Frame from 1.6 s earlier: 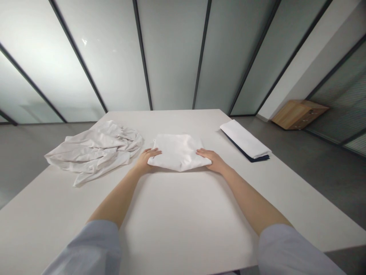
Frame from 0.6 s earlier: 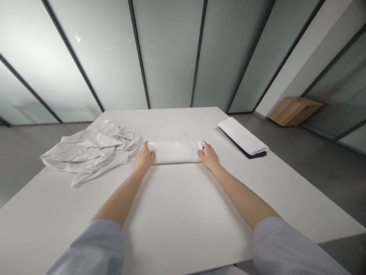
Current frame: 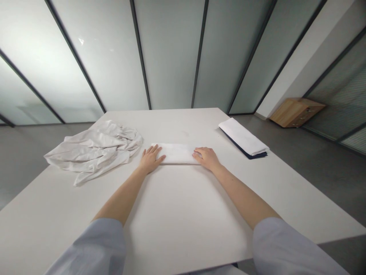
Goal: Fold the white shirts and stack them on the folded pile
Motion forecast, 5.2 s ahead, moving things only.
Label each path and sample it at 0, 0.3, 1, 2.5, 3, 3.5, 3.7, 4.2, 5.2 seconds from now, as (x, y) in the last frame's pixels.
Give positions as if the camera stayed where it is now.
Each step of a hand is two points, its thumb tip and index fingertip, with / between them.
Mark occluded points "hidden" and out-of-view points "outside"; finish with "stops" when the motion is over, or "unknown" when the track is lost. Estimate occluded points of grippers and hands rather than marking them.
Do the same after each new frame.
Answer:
folded white shirt: (176, 154) (178, 154) (180, 160) (242, 134) (247, 135) stops
left hand: (164, 156)/(161, 148) (146, 145)/(146, 142) (145, 145)/(145, 143) (150, 149)/(149, 146) (152, 151)/(154, 152) (154, 154)/(155, 154) (154, 154)/(156, 154) (155, 155)/(155, 154) (101, 123)/(102, 119)
right hand: (194, 154)/(193, 152) (193, 151)/(196, 151) (187, 159)/(187, 158) (243, 136)/(249, 133) (215, 140)/(214, 135) (192, 155)/(190, 150) stops

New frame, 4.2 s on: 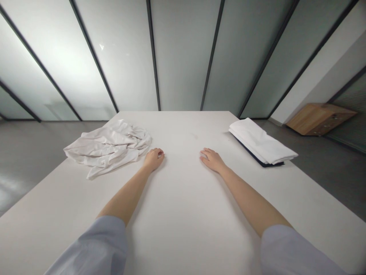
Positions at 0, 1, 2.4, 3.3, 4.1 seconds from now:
white collared shirt: (114, 143) (121, 138) (185, 148) (186, 147) (187, 153)
left hand: (163, 155)/(164, 155) (115, 121)/(117, 117) (179, 156)/(177, 158) (172, 149)/(173, 148) (166, 147)/(168, 149)
right hand: (201, 158)/(200, 153) (201, 157)/(199, 153) (194, 162)/(191, 159) (201, 158)/(204, 161) (203, 158)/(202, 154)

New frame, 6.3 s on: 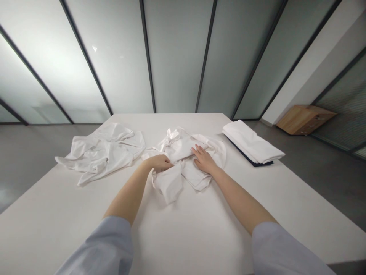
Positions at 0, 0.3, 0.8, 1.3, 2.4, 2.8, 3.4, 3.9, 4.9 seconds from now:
white collared shirt: (184, 158) (183, 158) (183, 168) (184, 177) (184, 170) (184, 166) (181, 153) (183, 144) (183, 148)
left hand: (175, 163)/(169, 169) (165, 157)/(165, 158) (165, 156)/(160, 147) (165, 161)/(168, 160) (176, 167)/(170, 155) (171, 155)/(165, 150) (165, 165)/(163, 161) (163, 157)/(166, 155) unknown
right hand: (195, 160)/(192, 150) (194, 158)/(194, 153) (193, 162)/(194, 165) (195, 160)/(195, 147) (204, 154)/(208, 147) (211, 160)/(210, 157) (209, 144)/(207, 144) (212, 154)/(208, 149) (192, 153)/(194, 147)

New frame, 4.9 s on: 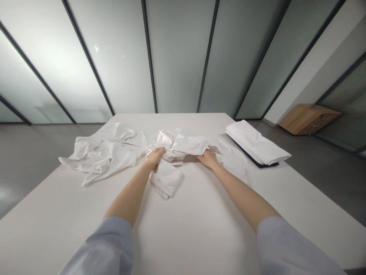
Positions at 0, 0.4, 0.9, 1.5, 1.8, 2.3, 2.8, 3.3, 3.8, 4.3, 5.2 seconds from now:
white collared shirt: (186, 148) (182, 144) (183, 141) (187, 144) (187, 143) (186, 146) (188, 154) (188, 162) (187, 162) (187, 171) (186, 173)
right hand: (196, 153)/(197, 147) (200, 141)/(197, 144) (212, 129)/(208, 133) (201, 156)/(199, 152) (197, 161)/(194, 156) (205, 144)/(202, 140) (216, 151)/(215, 147) (223, 142)/(222, 140) (198, 160)/(202, 150) (200, 172)/(202, 160) (201, 165)/(206, 153)

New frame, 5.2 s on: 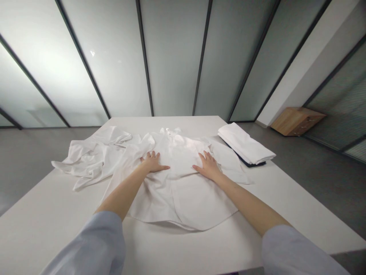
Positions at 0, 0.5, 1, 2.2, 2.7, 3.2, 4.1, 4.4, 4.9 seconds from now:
white collared shirt: (180, 174) (179, 177) (181, 172) (180, 180) (182, 181) (182, 182) (182, 183) stops
left hand: (169, 168)/(159, 154) (170, 161)/(164, 154) (170, 157)/(163, 150) (171, 160)/(160, 152) (171, 162)/(160, 153) (170, 161)/(159, 153) (172, 163)/(163, 155) (168, 159)/(163, 154) (167, 158)/(158, 151)
right hand: (194, 166)/(199, 155) (198, 158)/(198, 157) (208, 153)/(211, 147) (192, 160)/(195, 153) (207, 147)/(209, 143) (225, 139)/(226, 140) (197, 157)/(199, 154) (189, 160)/(189, 153) (197, 147)/(196, 147)

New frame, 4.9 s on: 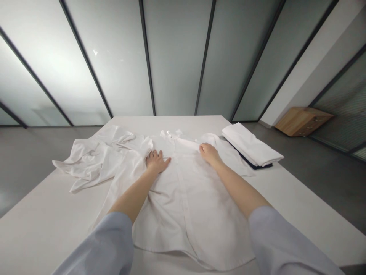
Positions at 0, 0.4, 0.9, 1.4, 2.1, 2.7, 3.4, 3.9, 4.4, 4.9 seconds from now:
white collared shirt: (184, 186) (184, 187) (184, 187) (184, 186) (182, 182) (182, 177) (181, 174) (180, 175) (180, 176) (180, 179)
left hand: (170, 158)/(160, 152) (170, 159)/(160, 152) (170, 159)/(161, 152) (170, 159)/(161, 152) (170, 157)/(161, 150) (176, 166)/(169, 156) (160, 162)/(161, 163) (158, 161)/(156, 160) unknown
right hand: (200, 148)/(199, 148) (205, 145)/(205, 145) (207, 144)/(214, 144) (207, 142)/(210, 143) (198, 152)/(199, 147) (193, 155)/(196, 149) (195, 156)/(196, 153) (196, 156)/(197, 153) (195, 158)/(197, 152) (210, 151)/(210, 149)

